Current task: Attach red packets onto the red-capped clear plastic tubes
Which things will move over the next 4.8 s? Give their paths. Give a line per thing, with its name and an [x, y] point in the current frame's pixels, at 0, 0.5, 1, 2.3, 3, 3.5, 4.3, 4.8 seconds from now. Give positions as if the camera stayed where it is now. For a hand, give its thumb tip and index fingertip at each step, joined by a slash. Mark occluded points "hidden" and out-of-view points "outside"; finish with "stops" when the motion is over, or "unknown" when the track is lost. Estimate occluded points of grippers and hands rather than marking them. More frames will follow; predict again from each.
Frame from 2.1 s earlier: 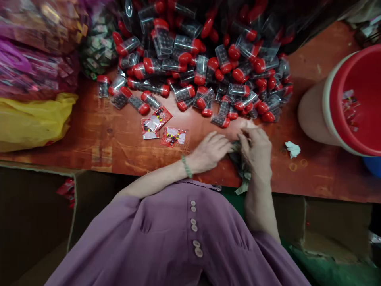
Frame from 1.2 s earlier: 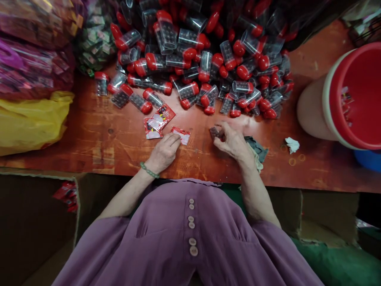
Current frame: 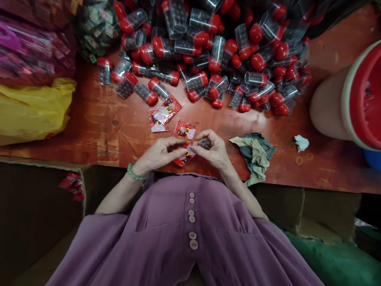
red-capped clear tube: [204, 144] [206, 148] [205, 154] [194, 157] [193, 155] [192, 150] [193, 144] [190, 139]
red printed packet: [185, 155] [185, 148] [176, 169] [181, 163] [184, 164] [181, 160] [181, 141] [177, 134]
left hand: [187, 150]/[189, 145] [189, 153]/[185, 154] [179, 170]/[182, 171] [186, 164]/[188, 163] [189, 163]/[191, 163] [190, 159]/[187, 162] [177, 151]/[183, 145] [187, 141]/[186, 137]
right hand: [189, 147]/[197, 141] [203, 135]/[201, 138] [208, 152]/[209, 146] [194, 158]/[195, 154] [194, 157]/[191, 156] [190, 150]/[191, 147] [197, 146]/[189, 138] [193, 143]/[187, 131]

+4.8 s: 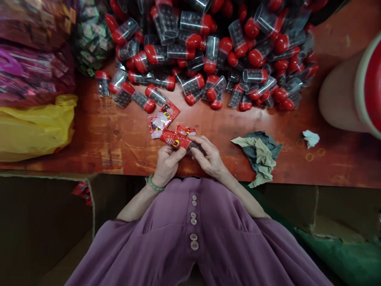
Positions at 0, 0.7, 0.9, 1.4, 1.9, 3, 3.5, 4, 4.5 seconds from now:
red-capped clear tube: [189, 145] [184, 140] [185, 141] [187, 140] [188, 144] [186, 138] [186, 138] stops
red printed packet: [176, 141] [170, 135] [172, 135] [171, 133] [172, 137] [171, 130] [171, 128] [170, 128] [168, 126]
left hand: [186, 147]/[185, 143] [179, 139]/[177, 138] [182, 139]/[180, 137] [183, 138]/[182, 138] [186, 144]/[188, 134] [183, 133]/[182, 132] [184, 133]/[185, 131] stops
right hand: [193, 148]/[186, 137] [187, 148]/[182, 132] [186, 149]/[183, 131] [186, 147]/[184, 131] [186, 152]/[185, 132] [184, 144]/[185, 130] [186, 140]/[188, 137] [183, 141]/[185, 140] [181, 140]/[184, 139]

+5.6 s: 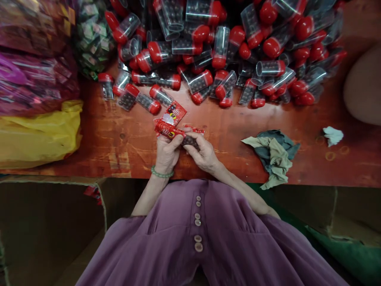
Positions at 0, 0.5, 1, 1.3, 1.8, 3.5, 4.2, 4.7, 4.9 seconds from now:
red-capped clear tube: [187, 139] [187, 139] [185, 142] [181, 148] [178, 147] hidden hidden hidden hidden
red printed packet: [169, 130] [173, 130] [172, 133] [165, 140] [167, 135] hidden hidden hidden hidden
red-capped clear tube: [226, 85] [226, 85] [226, 85] [226, 85] [226, 85] [226, 85] [226, 85] [227, 93] [226, 114]
left hand: [184, 134]/[186, 130] [185, 140]/[189, 136] [182, 142]/[187, 149] [178, 143]/[185, 140] [171, 143]/[181, 142] [127, 165]/[120, 156] [193, 137]/[192, 142] [191, 137]/[191, 142] [193, 139]/[191, 145]
right hand: [185, 145]/[182, 136] [185, 145]/[182, 139] [186, 151]/[184, 146] [182, 155]/[179, 151] [177, 155]/[179, 153] [196, 140]/[193, 137] [219, 105]/[211, 99] [220, 95]/[220, 90] [215, 120]/[215, 113]

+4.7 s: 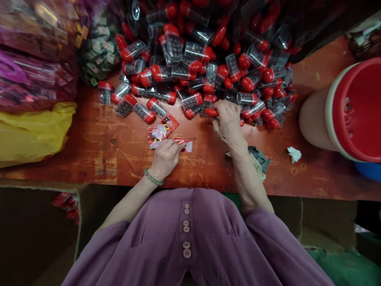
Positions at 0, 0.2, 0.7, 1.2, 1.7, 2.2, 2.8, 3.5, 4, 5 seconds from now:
red-capped clear tube: [214, 113] [212, 130] [193, 144] [202, 152] [195, 163] [198, 166] [204, 165] [194, 158] [209, 156] [200, 170]
red printed packet: [183, 144] [183, 145] [183, 146] [183, 149] [184, 161] [183, 164] [182, 166] [185, 169] [188, 165] [182, 171]
left hand: [182, 146]/[181, 151] [183, 149]/[181, 155] [182, 149]/[184, 150] [183, 155]/[181, 158] [185, 165]/[182, 165] [186, 168]/[183, 168] [184, 168]/[182, 169] [188, 168]/[186, 172] [189, 171]/[182, 170] [187, 173]/[183, 172]
right hand: [209, 113]/[208, 109] [204, 134]/[203, 128] [191, 149]/[191, 144] [198, 157]/[195, 152] [194, 166]/[191, 161] [195, 172]/[190, 163] [199, 171]/[198, 164] [187, 161]/[196, 158] [206, 164]/[201, 157] [198, 175]/[190, 171]

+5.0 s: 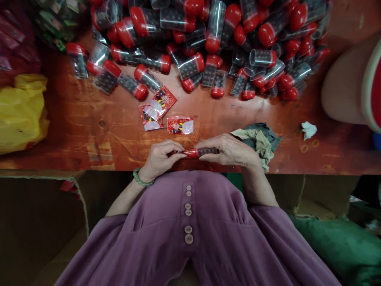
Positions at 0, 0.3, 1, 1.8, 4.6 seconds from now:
red-capped clear tube: [202, 152] [199, 149] [195, 136] [188, 137] hidden
red printed packet: [182, 153] [180, 153] [176, 133] [172, 124] hidden
left hand: [188, 155]/[184, 155] [187, 159]/[188, 151] [183, 139]/[183, 140] [184, 131]/[187, 131] unknown
right hand: [200, 157]/[191, 153] [196, 156]/[188, 151] [189, 138]/[186, 136] [188, 143]/[186, 139] [191, 130]/[185, 128]

